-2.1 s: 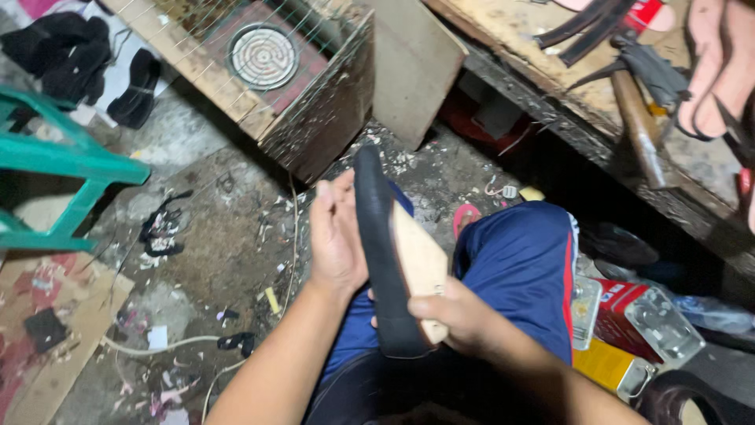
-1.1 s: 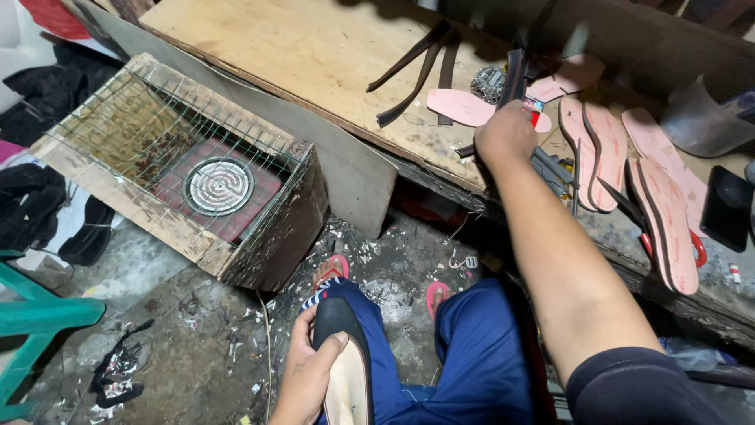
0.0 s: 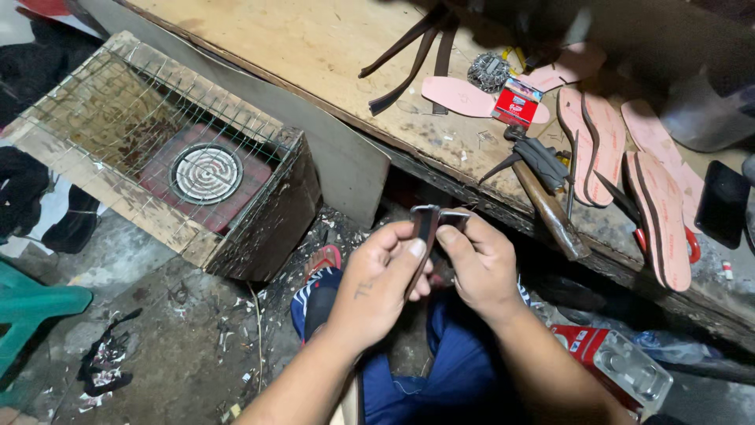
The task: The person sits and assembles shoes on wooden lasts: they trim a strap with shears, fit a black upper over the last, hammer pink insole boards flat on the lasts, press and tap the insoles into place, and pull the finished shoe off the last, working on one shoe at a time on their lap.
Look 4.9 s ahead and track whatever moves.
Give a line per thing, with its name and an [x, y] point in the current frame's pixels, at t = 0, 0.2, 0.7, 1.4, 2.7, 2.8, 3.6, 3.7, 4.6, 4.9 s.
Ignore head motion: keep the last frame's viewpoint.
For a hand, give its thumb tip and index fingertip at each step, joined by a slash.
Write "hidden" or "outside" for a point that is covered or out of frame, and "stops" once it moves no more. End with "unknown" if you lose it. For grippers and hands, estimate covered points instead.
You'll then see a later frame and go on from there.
black strap with brown edges: [422, 246] [402, 310] [154, 320] [191, 196] [171, 203] [167, 199] [162, 195] [162, 195] [220, 374] [237, 374]
second black and brown strap: [453, 222] [463, 219] [424, 100] stops
stack of pink insoles: [658, 218] [658, 218] [658, 218] hidden hidden hidden hidden hidden [654, 203] [668, 173]
left hand: [420, 246]/[432, 237] [389, 314]/[398, 319] [148, 316]/[144, 310] [159, 203]/[181, 198] [136, 206]/[149, 201] [142, 205]/[154, 201] [134, 204]/[155, 190] [142, 196]/[152, 188] [208, 345]/[216, 334] [224, 339]/[232, 324]
right hand: [445, 230]/[434, 214] [473, 171]/[464, 171] [453, 157]/[462, 120] [447, 308]/[447, 296] [434, 307]/[435, 297] [436, 307]/[436, 297] [430, 307]/[432, 297] [428, 308]/[430, 297] [635, 249]/[699, 228] [645, 221]/[697, 195]

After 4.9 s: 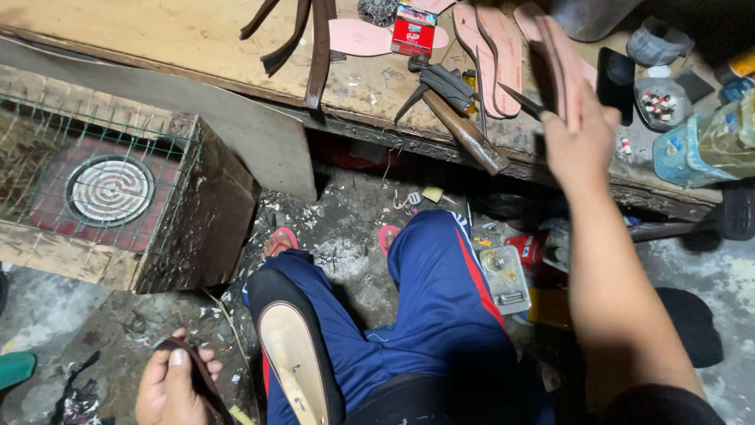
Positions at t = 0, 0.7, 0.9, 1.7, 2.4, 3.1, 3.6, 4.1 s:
black strap with brown edges: [203, 380] [213, 392] [244, 390] [310, 410] [322, 412] [376, 299] [210, 343] [223, 370]
stack of pink insoles: [559, 68] [516, 94] stops
red-handled shears: [533, 109] [558, 123] [559, 128] [431, 317] [391, 340] [407, 267] [377, 326] [375, 317]
left hand: [179, 352]/[184, 335] [192, 365]/[206, 352] [219, 357]/[232, 344] [318, 331]/[333, 322] [335, 341]/[355, 331] [383, 359]/[379, 348] [288, 295]/[267, 297] [293, 299]/[277, 302]
right hand: [549, 120]/[587, 83] [563, 137]/[570, 117] [561, 147]/[572, 123] [431, 362]/[426, 329] [404, 376]/[391, 348] [385, 321]/[379, 281] [380, 355]/[364, 330] [373, 343]/[364, 326]

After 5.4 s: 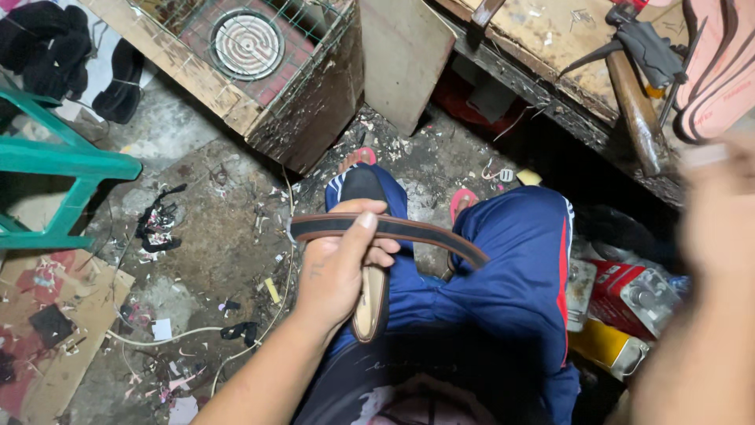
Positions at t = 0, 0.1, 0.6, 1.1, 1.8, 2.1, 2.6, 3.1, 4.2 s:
black shoe on wooden last: [366, 260] [366, 260] [366, 260] [366, 260] [366, 260] [385, 260] [414, 299] [461, 294] [436, 255]
black strap with brown edges: [389, 228] [411, 231] [357, 242] [358, 252] [367, 237] [389, 267] [414, 298] [446, 305] [429, 233]
red-handled shears: [708, 191] [733, 185] stops
left hand: [366, 217]/[384, 209] [390, 223]/[403, 215] [372, 235]/[394, 246] [298, 202]/[322, 216] [335, 254]/[351, 255] [344, 267]/[361, 262] [373, 289]/[389, 290] [416, 293]/[441, 272] [433, 277]/[430, 226]
right hand: [688, 176]/[690, 159] [512, 244]/[508, 205] [394, 259]/[394, 270] [438, 290]/[445, 309] [402, 248]/[395, 264] [429, 271]/[409, 267] [460, 301]/[445, 304] [467, 282]/[456, 267] [448, 234]/[444, 224]

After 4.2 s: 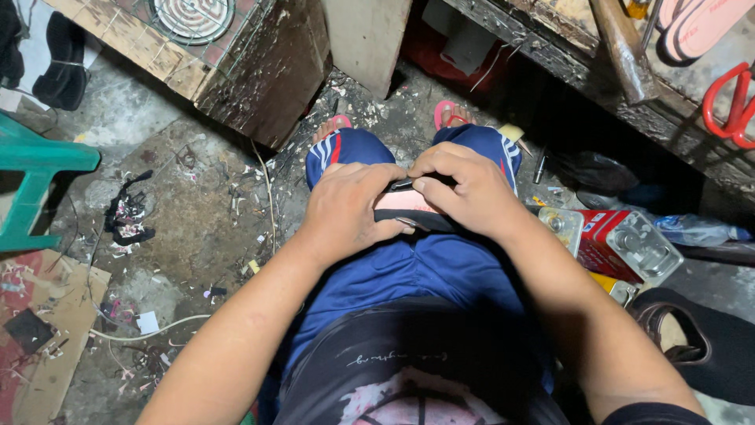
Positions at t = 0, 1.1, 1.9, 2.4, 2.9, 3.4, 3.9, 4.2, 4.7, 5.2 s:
left hand: [409, 232]/[401, 177] [409, 231]/[399, 176] [407, 232]/[402, 182] [407, 230]/[399, 181] [407, 228]/[399, 196] [403, 227]/[392, 217] [409, 221]/[401, 214] [408, 220]/[399, 213] [408, 213]/[399, 200] [401, 214]/[400, 188]
right hand: [422, 184]/[417, 175] [425, 186]/[416, 177] [429, 193]/[417, 182] [428, 194]/[414, 180] [427, 206]/[412, 193] [432, 206]/[415, 195] [437, 218]/[418, 194] [437, 218]/[416, 188] [422, 221]/[416, 190] [416, 226]/[417, 198]

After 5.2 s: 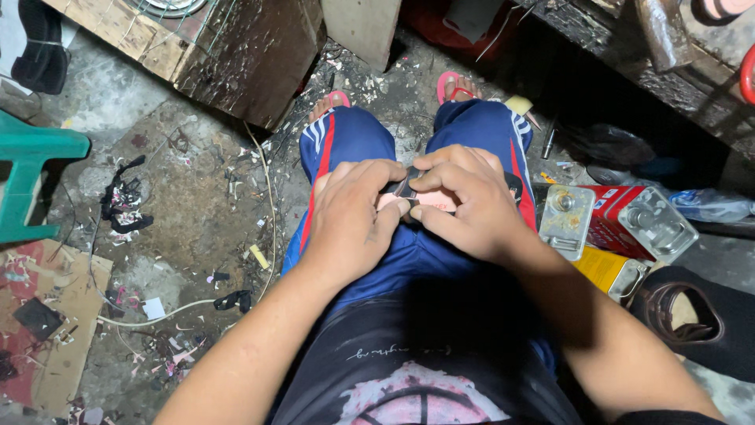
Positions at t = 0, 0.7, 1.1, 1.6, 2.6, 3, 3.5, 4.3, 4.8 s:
black shoe on wooden last: [416, 197] [434, 194] [433, 191] [422, 187] [416, 164] [419, 165] [429, 172] [350, 164] [348, 164]
black strap with brown edges: [407, 185] [417, 195] [413, 192] [410, 188] [401, 155] [405, 162] [415, 172] [357, 155] [351, 161]
wooden-handled hammer: [661, 26] outside outside [531, 251] [462, 219] [466, 196] [533, 162] [583, 33] outside
left hand: [402, 205]/[401, 177] [406, 198]/[405, 177] [401, 191]/[398, 170] [398, 186]/[392, 164] [409, 207]/[401, 142] [408, 205]/[396, 140] [422, 210]/[401, 139] [314, 149]/[386, 151] [325, 176]/[381, 161]
right hand: [419, 216]/[419, 186] [650, 37]/outside [650, 51]/[670, 18] [501, 273]/[517, 213] [473, 258]/[472, 236] [469, 237]/[487, 221] [513, 209]/[531, 196] [562, 94]/[608, 52] outside

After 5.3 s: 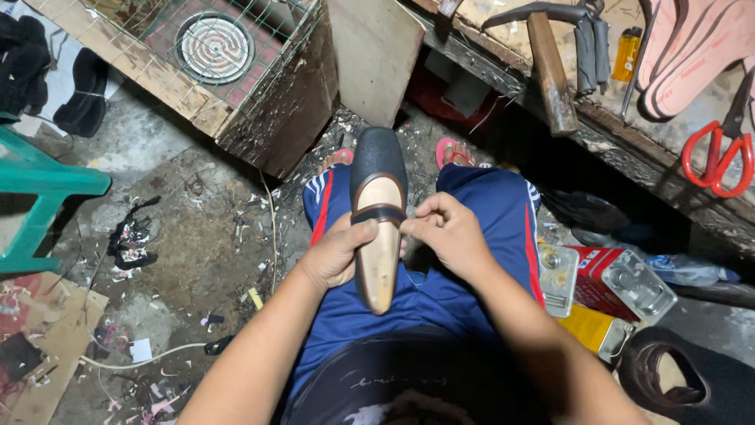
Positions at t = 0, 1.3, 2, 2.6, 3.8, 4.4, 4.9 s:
black shoe on wooden last: [377, 220] [389, 235] [411, 179] hidden hidden hidden hidden
black strap with brown edges: [379, 215] [401, 245] [402, 173] hidden hidden hidden hidden
left hand: [376, 226]/[401, 214] [395, 236]/[393, 213] [394, 143]/[403, 154] [394, 137]/[389, 141] unknown
right hand: [404, 225]/[413, 214] [432, 271]/[419, 236] [457, 217]/[447, 194] unknown

